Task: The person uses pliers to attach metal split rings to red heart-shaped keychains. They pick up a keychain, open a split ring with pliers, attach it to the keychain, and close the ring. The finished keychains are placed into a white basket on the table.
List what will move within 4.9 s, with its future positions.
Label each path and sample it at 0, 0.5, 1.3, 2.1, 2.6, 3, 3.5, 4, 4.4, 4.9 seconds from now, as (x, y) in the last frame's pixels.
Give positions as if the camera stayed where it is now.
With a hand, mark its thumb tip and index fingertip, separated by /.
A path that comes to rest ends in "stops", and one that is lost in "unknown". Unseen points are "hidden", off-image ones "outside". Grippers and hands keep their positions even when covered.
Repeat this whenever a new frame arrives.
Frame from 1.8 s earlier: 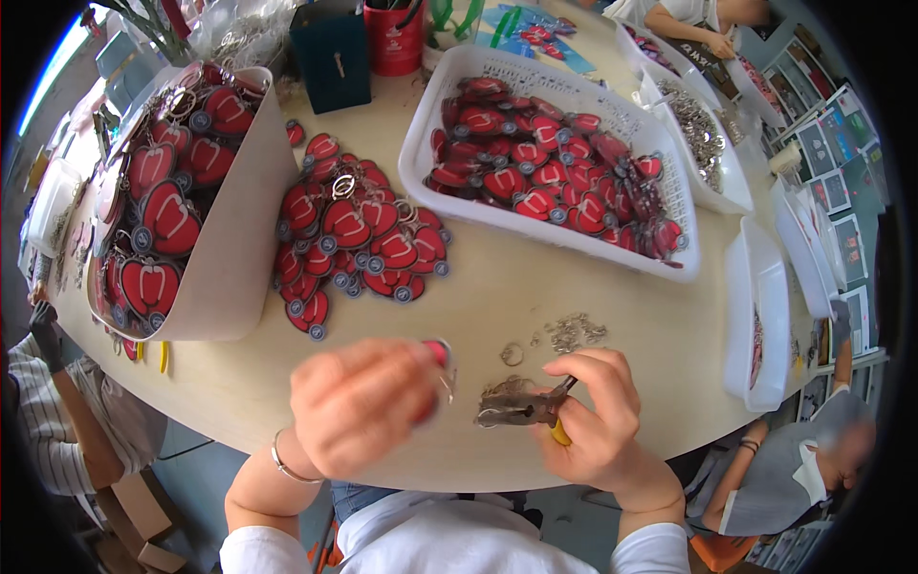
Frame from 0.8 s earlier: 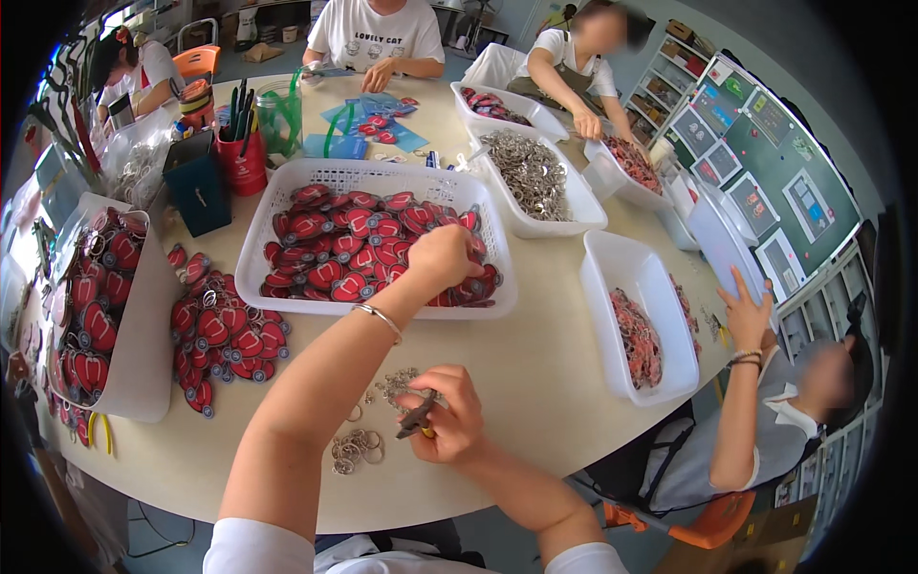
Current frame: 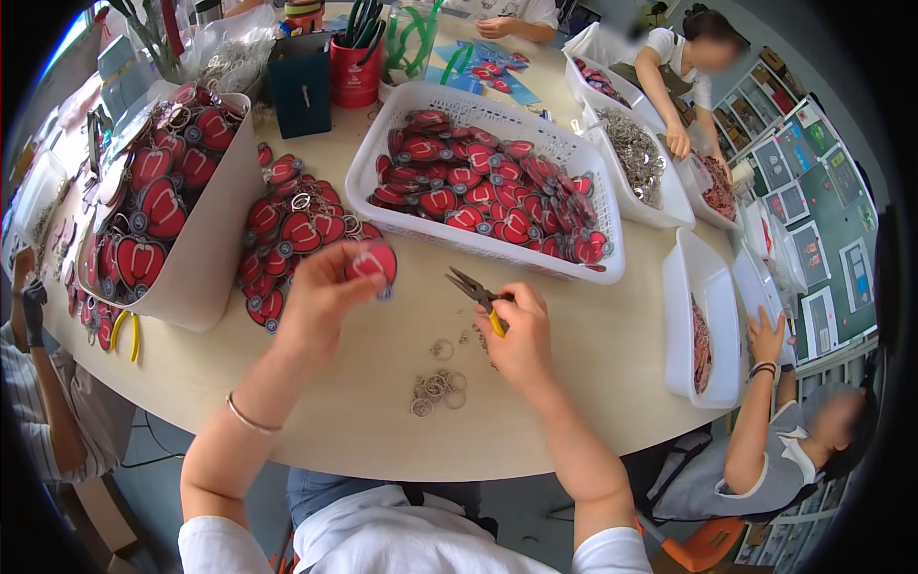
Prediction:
yellow-handled pliers: (485, 298) (473, 295) (462, 323) (444, 337) (472, 323) (454, 330) (460, 323) (458, 337) (486, 314) (481, 288)
red heart keychain: (372, 267) (390, 315) (421, 352) (418, 361) (391, 348) (355, 305) (387, 323) (395, 328) (408, 346) (413, 354)
metal split ring with chain: (442, 349) (442, 349) (442, 349) (442, 349) (442, 349) (442, 349) (442, 349) (442, 349) (464, 345) (449, 328)
small metal jump ring: hidden hidden (444, 352) hidden hidden (379, 296) (407, 317) (415, 323) (429, 341) (434, 348)
left hand: (382, 270)/(380, 255) (409, 324)/(403, 302) (426, 364)/(425, 354) (418, 365)/(424, 354) (399, 344)/(404, 336) (370, 306)/(366, 293) (395, 327)/(393, 318) (397, 332)/(397, 323) (413, 352)/(413, 339) (422, 361)/(417, 348)
right hand: (476, 319)/(489, 315) (463, 321)/(478, 312) (446, 357)/(455, 347) (443, 356)/(453, 348) (446, 350)/(457, 343) (455, 363)/(462, 345) (456, 363)/(468, 341) (457, 362)/(472, 350) (458, 344)/(474, 344) (447, 326)/(450, 328)

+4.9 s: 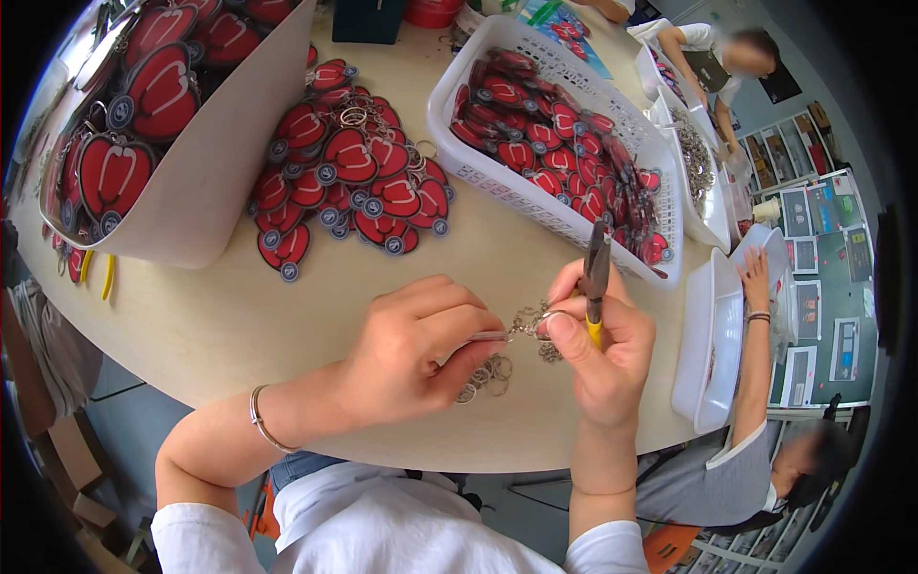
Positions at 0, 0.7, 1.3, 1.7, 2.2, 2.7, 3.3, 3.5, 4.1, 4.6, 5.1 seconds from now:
yellow-handled pliers: (595, 284) (606, 280) (610, 284) (626, 302) (622, 307) (620, 315) (545, 397) (532, 399) (518, 415) (518, 412) (500, 404)
red heart keychain: (482, 339) (486, 345) (492, 360) (481, 342) (492, 352) (490, 350) (459, 379) (457, 383) (448, 387) (443, 389) (441, 375)
metal split ring with chain: (554, 326) (560, 319) (563, 322) (575, 336) (567, 341) (566, 346) (497, 385) (490, 396) (481, 407) (478, 410) (473, 375)
small metal jump ring: (509, 336) (514, 342) (515, 355) (503, 332) (513, 343) (512, 340) hidden hidden hidden hidden hidden
left hand: (487, 347)/(493, 334) (492, 352)/(500, 337) (488, 361)/(506, 347) (473, 339)/(492, 324) (478, 351)/(498, 336) (480, 348)/(496, 333) (465, 392)/(484, 367) (457, 386)/(480, 375) (452, 390)/(473, 387) (435, 385)/(474, 394) (439, 369)/(470, 381)
right hand: (550, 321)/(541, 320) (557, 315)/(551, 314) (558, 318)/(553, 317) (568, 332)/(561, 330) (561, 338)/(553, 336) (560, 344)/(551, 342) (509, 412)/(550, 406) (506, 413)/(546, 410) (512, 428)/(547, 425) (514, 425)/(544, 414) (507, 419)/(537, 412)

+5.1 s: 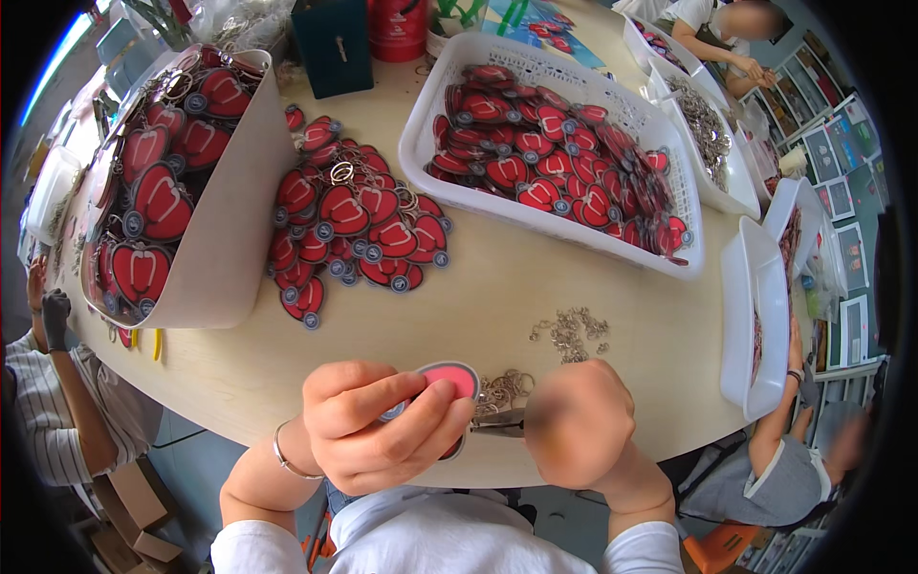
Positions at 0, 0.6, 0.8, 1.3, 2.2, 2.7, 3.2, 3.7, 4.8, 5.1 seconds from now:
yellow-handled pliers: (516, 422) (531, 372) (613, 295) (717, 292) (599, 319) (594, 297) (548, 302) (562, 296) (500, 346) (531, 316)
red heart keychain: (443, 402) (452, 344) (370, 209) (352, 201) stops
red heart keychain: hidden hidden hidden hidden (457, 305) (463, 324) (463, 324) (468, 329) (393, 268) (435, 288)
metal split ring with chain: (470, 400) (466, 363) hidden hidden hidden hidden hidden hidden hidden hidden
left hand: (437, 398)/(461, 408) (425, 340)/(444, 333) (367, 224)/(370, 199) (582, 212)/(583, 184) (486, 317)/(476, 316) (486, 338)/(478, 335) (485, 339)/(476, 333) (489, 346)/(482, 337) (421, 270)/(412, 263) (464, 306)/(448, 279)
right hand: (525, 436)/(553, 427) (522, 386)/(554, 386) (585, 313)/(599, 322) (699, 281)/(683, 283) (600, 347)/(610, 339) (577, 323)/(589, 315) (544, 322)/(556, 317) (554, 317)/(570, 314) (508, 371)/(516, 360) (515, 353)/(530, 341)

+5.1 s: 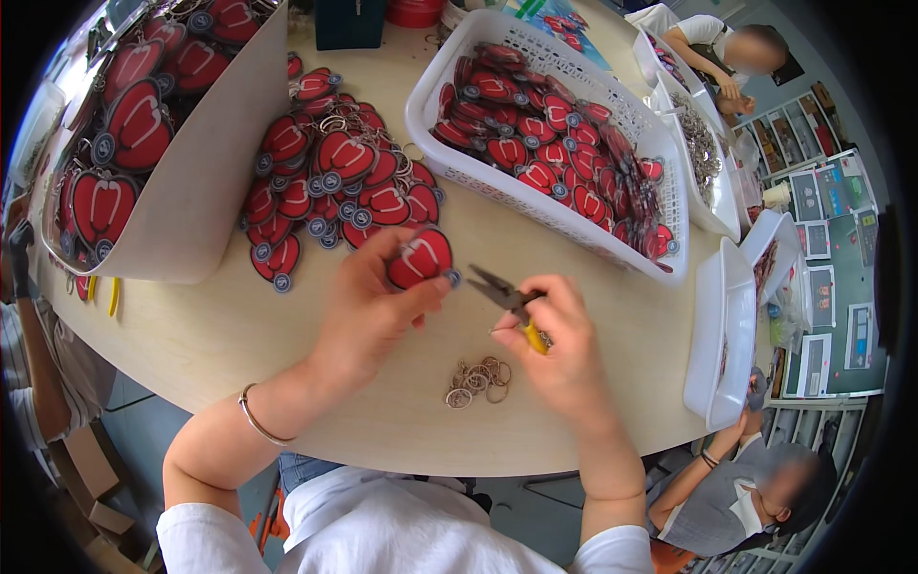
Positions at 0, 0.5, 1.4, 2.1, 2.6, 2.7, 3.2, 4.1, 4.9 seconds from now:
yellow-handled pliers: (515, 301) (498, 306) (545, 290) (527, 299) (522, 309) (523, 315) (508, 344) (574, 315) (593, 332)
red heart keychain: (420, 260) (441, 291) (465, 303) (466, 327) (469, 351) (468, 350) (438, 315) (479, 381) (468, 371)
small metal jump ring: (492, 331) (478, 328) (502, 320) (492, 332) (485, 342) (483, 340) (465, 309) (508, 372) (507, 368)
left hand: (450, 282)/(434, 252) (480, 329)/(463, 282) (475, 321)/(463, 301) (465, 334)/(472, 327) (458, 346)/(472, 338) (454, 348)/(473, 332) (446, 315)/(451, 304) (485, 383)/(488, 375) (489, 381)/(489, 372)
right hand: (494, 338)/(511, 327) (486, 337)/(507, 324) (502, 321)/(512, 316) (496, 335)/(507, 325) (490, 346)/(504, 336) (487, 347)/(503, 338) (507, 378)/(518, 361) (535, 358)/(536, 359) (544, 383)/(539, 374)

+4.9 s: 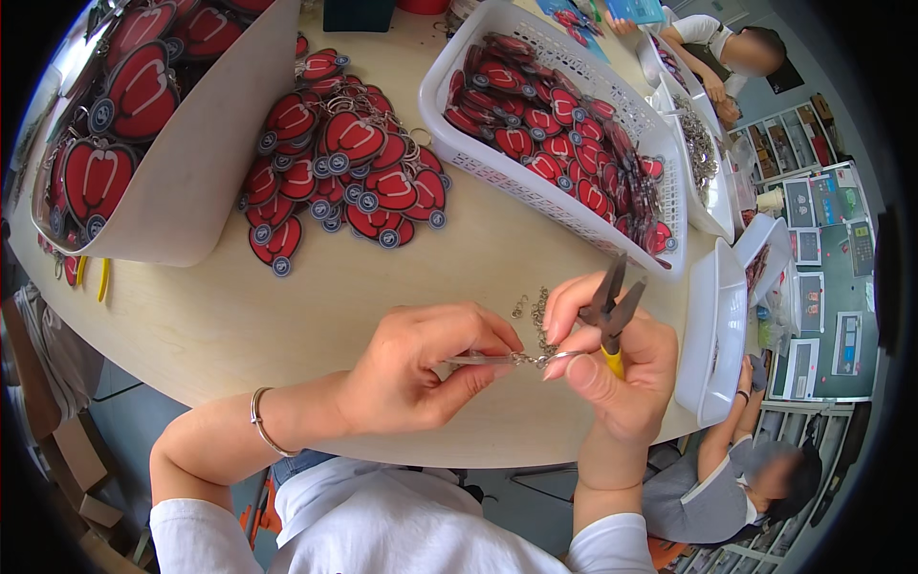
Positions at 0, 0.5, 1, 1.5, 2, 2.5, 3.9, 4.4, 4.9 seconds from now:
yellow-handled pliers: (610, 321) (602, 358) (540, 393) (541, 409) (543, 416) (546, 412) (534, 409) (533, 410) (539, 400)
red heart keychain: (478, 360) (482, 378) (456, 403) (457, 422) (458, 426) (463, 428) (463, 419) stops
metal split ring with chain: (565, 356) (529, 368) (494, 386) (495, 401) hidden hidden hidden hidden hidden
left hand: (498, 371)/(500, 361) (484, 364)/(497, 354) (465, 381)/(483, 374) (473, 406)/(476, 400) (471, 413)/(476, 402) (469, 402)/(480, 400) (472, 411)/(499, 403) (475, 409)/(498, 399) (465, 388)/(485, 390)
right hand: (564, 371)/(554, 363) (548, 399)/(565, 377) (517, 405)/(565, 406) (523, 419)/(569, 414) (529, 424)/(573, 426) (526, 424)/(571, 423) (516, 415)/(556, 409) stops

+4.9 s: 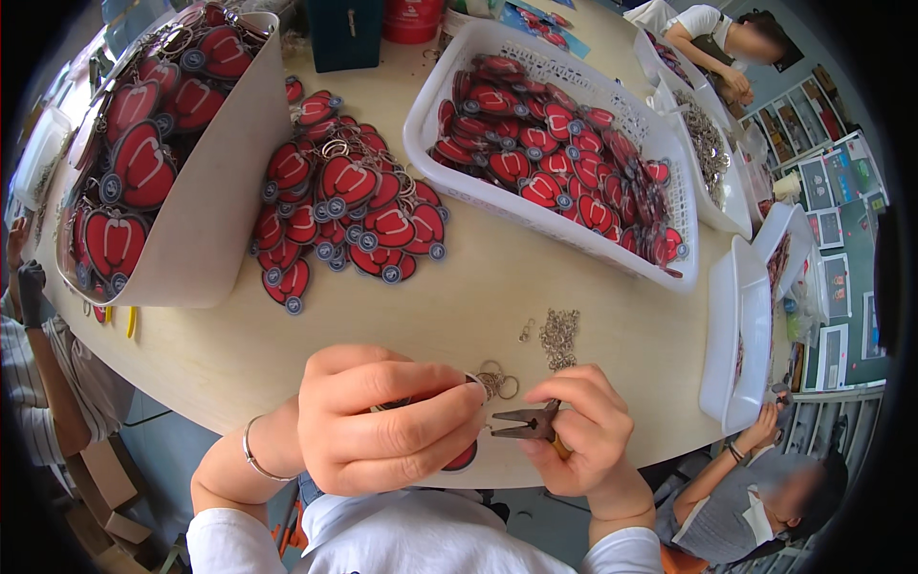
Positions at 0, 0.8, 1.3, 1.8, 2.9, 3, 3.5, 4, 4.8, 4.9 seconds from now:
yellow-handled pliers: (542, 423) (522, 368) (544, 351) (560, 300) (542, 380) (537, 390) (558, 364) (562, 341) (526, 345) (520, 348)
red heart keychain: (458, 446) (409, 279) (341, 176) stops
red heart keychain: hidden hidden hidden (526, 113) (469, 387) (468, 385) (478, 376) (476, 357) (482, 376) (484, 381)
left hand: (456, 416)/(471, 419) (399, 281)/(405, 275) (524, 190)/(550, 159) (554, 146)/(541, 128) (507, 371)/(505, 380) (506, 377)/(502, 384) (506, 372)/(498, 367) (501, 386)/(503, 338) (492, 389)/(494, 373) (489, 392)/(491, 381)
right hand: (514, 435)/(555, 435) (507, 388)/(535, 390) (526, 360)/(553, 370) (547, 320)/(559, 316) (522, 386)/(544, 384) (521, 392)/(541, 389) (508, 381)/(522, 367) (519, 373)/(526, 361) (506, 383)/(510, 376) (505, 386)/(510, 379)

